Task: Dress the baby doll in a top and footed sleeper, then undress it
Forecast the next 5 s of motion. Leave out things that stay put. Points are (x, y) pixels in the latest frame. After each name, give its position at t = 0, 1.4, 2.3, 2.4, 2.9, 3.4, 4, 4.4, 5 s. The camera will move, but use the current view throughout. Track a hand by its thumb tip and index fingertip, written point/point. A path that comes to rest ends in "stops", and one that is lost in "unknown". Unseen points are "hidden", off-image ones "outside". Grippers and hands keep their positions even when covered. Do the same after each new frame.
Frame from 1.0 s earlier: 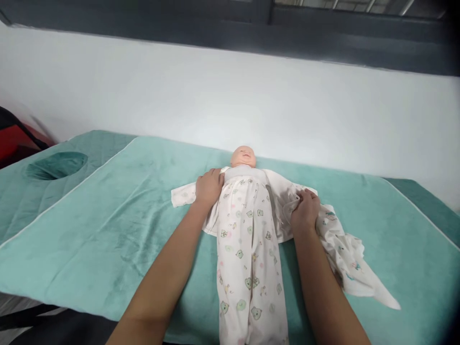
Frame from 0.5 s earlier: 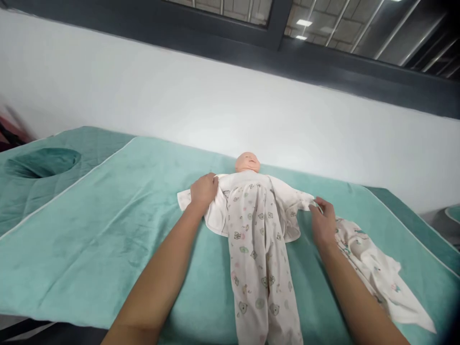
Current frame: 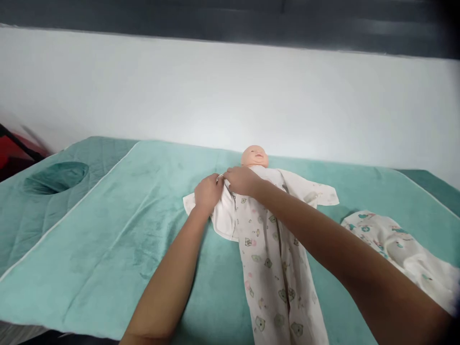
baby doll: (262, 177) (256, 177) (249, 175) (243, 174) (244, 176) (237, 173) (250, 182) stops
white baby top with faint print: (226, 213) (230, 213) (306, 201) (304, 201) (304, 204) (303, 201) (309, 216) stops
left hand: (222, 177)/(221, 182) (223, 188)/(221, 182) (289, 184)/(286, 176) (284, 185)/(282, 176) (294, 186)/(295, 180) (293, 174)/(293, 167) (248, 200)/(244, 190) (248, 203)/(238, 193) (246, 204)/(239, 211)
right hand: (232, 184)/(229, 183) (266, 172)/(259, 165) (310, 177)/(304, 179) (311, 178)/(305, 179) (311, 178)/(305, 178) (316, 176)/(309, 180) (311, 185)/(309, 176) (279, 203)/(280, 188) (281, 206)/(281, 196)

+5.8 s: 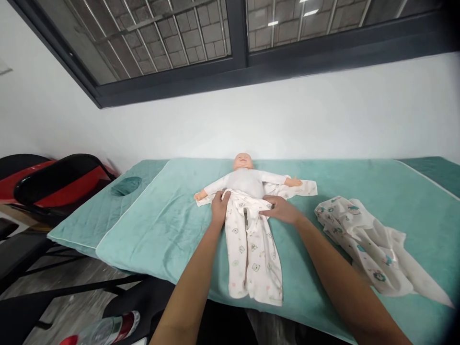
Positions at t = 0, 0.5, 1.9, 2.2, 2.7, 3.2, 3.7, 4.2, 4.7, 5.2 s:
baby doll: (244, 183) (244, 183) (244, 183) (244, 183) (244, 183) (244, 183) (244, 183) (244, 183) (251, 193) (226, 174)
baby pants with green animal print: (252, 244) (253, 241) (256, 277) (252, 335) hidden hidden (260, 327) (205, 254) (189, 234) (189, 234)
left hand: (228, 192)/(227, 199) (233, 221)/(230, 202) (250, 295)/(248, 247) (244, 319)/(250, 279) (210, 342)/(210, 313) (203, 227)/(207, 214) (271, 281)/(266, 234) (207, 228)/(198, 217) (236, 208)/(247, 213) (197, 185)/(215, 193)
right hand: (261, 212)/(264, 211) (268, 204)/(270, 205) (265, 280)/(265, 246) (274, 306)/(264, 280) (316, 312)/(322, 268) (258, 259)/(283, 231) (250, 97)/(268, 123) (237, 195)/(241, 194) unknown

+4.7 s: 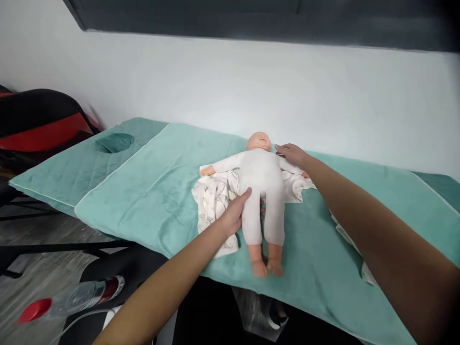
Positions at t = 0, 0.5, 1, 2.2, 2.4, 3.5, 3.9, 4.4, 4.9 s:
baby doll: (261, 177) (226, 146) (182, 149) (190, 150) stops
white baby top with faint print: (293, 187) (293, 187) (293, 187) (307, 222) (308, 253) outside outside stops
baby pants with green animal print: (214, 206) (214, 206) (214, 206) (377, 241) (356, 279) (128, 344) outside stops
baby pants with teal print: (359, 259) (359, 259) (359, 259) (359, 259) (359, 259) (354, 230) (356, 245) (296, 232) (277, 244)
white baby top with teal print: hidden hidden hidden hidden hidden hidden outside (411, 264) (378, 231)
left hand: (252, 190)/(261, 197) (211, 155)/(229, 168) (167, 155)/(176, 167) (298, 207)/(289, 176) (291, 259)/(270, 225) (186, 302)/(170, 285) (322, 276)/(317, 250) (287, 221)/(282, 209) (227, 215)/(212, 199)

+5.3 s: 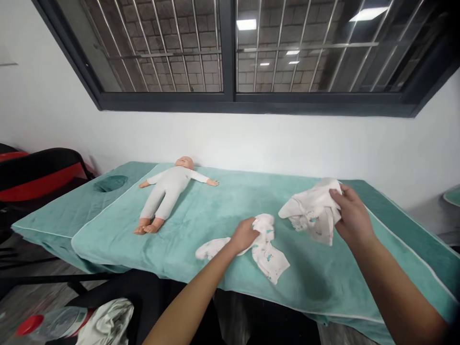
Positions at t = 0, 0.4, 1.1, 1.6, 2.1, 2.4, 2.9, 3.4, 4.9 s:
baby pants with teal print: (257, 243) (310, 244) (333, 231) stops
white baby top with teal print: (315, 210) (288, 174) (234, 213) (222, 201) (260, 220) (231, 230) (229, 218) (235, 205) (241, 205)
left hand: (260, 234)/(263, 230) (278, 200)/(286, 203) (224, 203)/(228, 196) (197, 195)/(203, 183) (244, 195)/(244, 172) (228, 182)/(231, 183) (212, 182)/(213, 180) (194, 196)/(195, 193) (244, 228)/(245, 221)
right hand: (331, 190)/(331, 187) (306, 180)/(306, 171) (318, 238)/(303, 227) (252, 188)/(248, 187) (242, 183)/(234, 184) (259, 193)/(255, 194) (255, 193)/(254, 190) (283, 201)/(267, 192) (274, 197)/(275, 199)

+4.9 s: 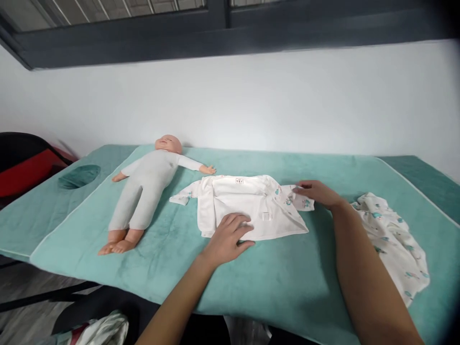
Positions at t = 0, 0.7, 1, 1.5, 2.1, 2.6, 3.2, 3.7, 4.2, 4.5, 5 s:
left hand: (253, 242)/(254, 230) (247, 243)/(249, 242) (245, 239)/(246, 240) (243, 237)/(244, 239) (242, 235)/(243, 238) (242, 235)/(243, 237) (242, 235)/(242, 237) (242, 235)/(243, 237) (220, 228)/(212, 218) (203, 229)/(206, 218) (214, 245)/(223, 234)
right hand: (295, 192)/(295, 193) (312, 175)/(312, 178) (303, 185)/(310, 186) (327, 174)/(327, 170) (309, 186)/(313, 189) (312, 183)/(315, 188) (320, 174)/(323, 177) (325, 184)/(322, 172) (263, 203)/(262, 190) (265, 204)/(254, 196) (250, 239)/(251, 236)

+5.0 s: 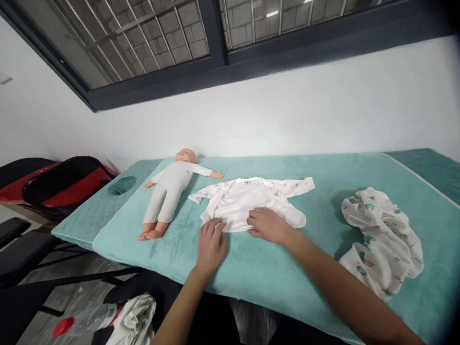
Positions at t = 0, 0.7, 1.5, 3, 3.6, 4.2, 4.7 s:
white baby top with teal print: (249, 203) (247, 208) (242, 213) (247, 209) (243, 209) stops
left hand: (221, 234)/(228, 225) (216, 235)/(222, 229) (214, 234)/(220, 233) (237, 191)/(239, 186) (191, 199)/(195, 194) (202, 199)/(206, 196) (209, 197)/(212, 192)
right hand: (251, 230)/(252, 228) (282, 229)/(275, 229) (273, 236)/(267, 223) (248, 186)/(250, 182) stops

